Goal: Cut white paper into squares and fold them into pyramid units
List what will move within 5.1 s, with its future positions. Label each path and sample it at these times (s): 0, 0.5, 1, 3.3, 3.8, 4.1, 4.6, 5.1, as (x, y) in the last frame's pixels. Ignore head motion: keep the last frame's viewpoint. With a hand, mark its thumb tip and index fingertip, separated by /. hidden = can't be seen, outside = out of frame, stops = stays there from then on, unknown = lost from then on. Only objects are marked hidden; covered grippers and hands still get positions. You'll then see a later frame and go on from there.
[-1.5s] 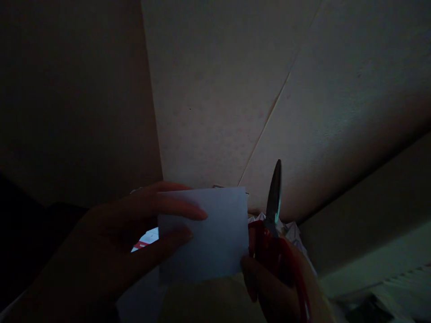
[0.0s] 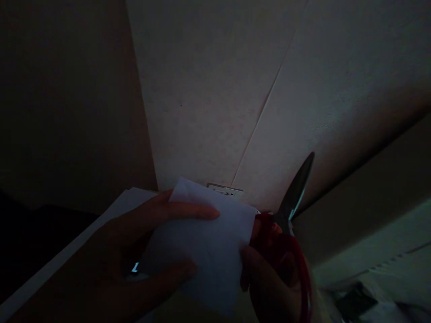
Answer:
red-handled scissors: (283, 229) (233, 246) (217, 258) hidden outside stops
white creased paper sheet: (200, 244) (159, 223) (143, 245) (177, 267) (176, 263) (180, 246) (186, 231) (173, 267)
left hand: (193, 258)/(198, 215) (161, 234)/(158, 189) (114, 240)/(145, 211) (152, 239)/(147, 254) (145, 225)/(122, 204) (154, 243)/(166, 215) (160, 240)/(175, 213) (165, 235)/(158, 247)
right hand: (235, 249)/(243, 246) (231, 253)/(230, 243) (223, 262)/(218, 256) (209, 235)/(213, 232) (212, 250)/(231, 257) (209, 258)/(214, 219) (213, 254)/(216, 210) (219, 240)/(224, 260)

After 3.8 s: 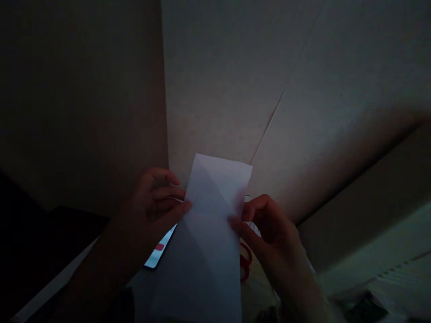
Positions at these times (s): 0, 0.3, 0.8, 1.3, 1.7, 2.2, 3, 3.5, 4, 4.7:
white creased paper sheet: (211, 224) (212, 216) (215, 208) (209, 226) (205, 229) (204, 229) (198, 226) (199, 226) (200, 226) (201, 231)
left hand: (190, 201)/(177, 187) (196, 212)/(202, 196) (198, 212)/(207, 197) (205, 206)/(199, 215) (203, 205)/(199, 194) (198, 202)/(204, 200) stops
right hand: (232, 220)/(245, 223) (230, 225)/(234, 200) (232, 224)/(235, 195) (237, 214)/(240, 226) (234, 230)/(245, 189) (222, 265)/(207, 225) (219, 250)/(209, 244) (226, 245)/(219, 250) (221, 248)/(214, 231) (221, 252)/(214, 235)

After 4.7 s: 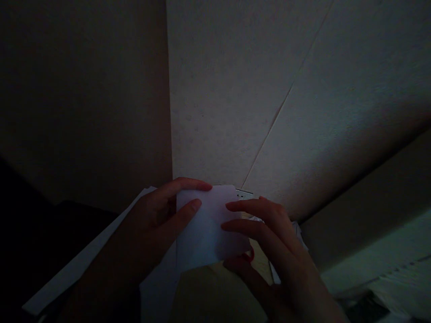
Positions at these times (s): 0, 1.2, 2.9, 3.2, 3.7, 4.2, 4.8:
white creased paper sheet: (209, 227) (220, 241) hidden hidden hidden (209, 235) (209, 235)
left hand: (206, 199)/(209, 194) (214, 206)/(234, 217) unknown
right hand: (230, 249)/(223, 232) (245, 217)/(243, 225) (210, 224)/(190, 212) (192, 233)/(174, 225) (251, 208)/(240, 201) (235, 215)/(236, 224) (236, 215)/(238, 226)

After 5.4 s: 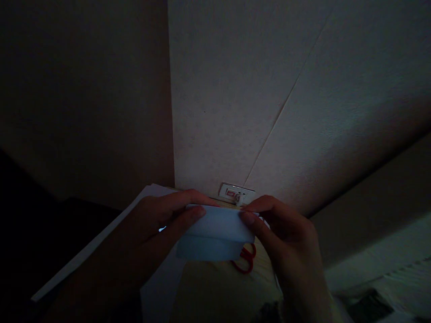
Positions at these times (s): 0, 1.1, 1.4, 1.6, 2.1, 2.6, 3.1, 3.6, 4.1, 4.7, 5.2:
white creased paper sheet: (215, 233) (216, 244) (216, 243) (217, 249) (217, 247) (219, 248) (208, 224) (222, 217) (224, 218) (227, 220) (228, 218)
left hand: (207, 204)/(218, 217) (213, 221)/(222, 237) (215, 223)/(224, 237) (216, 223)/(224, 237) (216, 225)/(222, 239) (216, 223)/(222, 240) (202, 203)/(204, 212) (210, 207)/(213, 217) (212, 206)/(213, 217) (212, 209)/(213, 218) (208, 219)/(210, 232)
right hand: (241, 210)/(242, 222) (230, 223)/(229, 233) (229, 223)/(229, 237) (236, 222)/(233, 240) (226, 227)/(226, 236) (228, 227)/(224, 236) (262, 217)/(260, 224) (243, 214)/(238, 212) (249, 210)/(247, 223) (244, 212)/(246, 236) (236, 214)/(237, 224)

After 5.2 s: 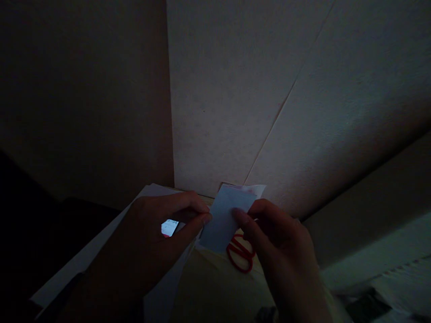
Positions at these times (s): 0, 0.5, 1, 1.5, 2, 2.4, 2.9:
white creased paper sheet: (226, 216) (225, 227) (227, 218) (225, 209) (224, 203) (221, 198) (220, 184)
left hand: (207, 218)/(208, 230) (214, 222)/(205, 239) (209, 214)/(208, 227) (210, 208)/(206, 225) (214, 211)/(203, 220) (211, 210)/(209, 208) (214, 211)/(211, 184)
right hand: (234, 213)/(234, 222) (235, 219)/(238, 236) (232, 217)/(234, 235) (228, 217)/(235, 237) (229, 217)/(236, 237) (231, 216)/(236, 237) (247, 208)/(254, 216)

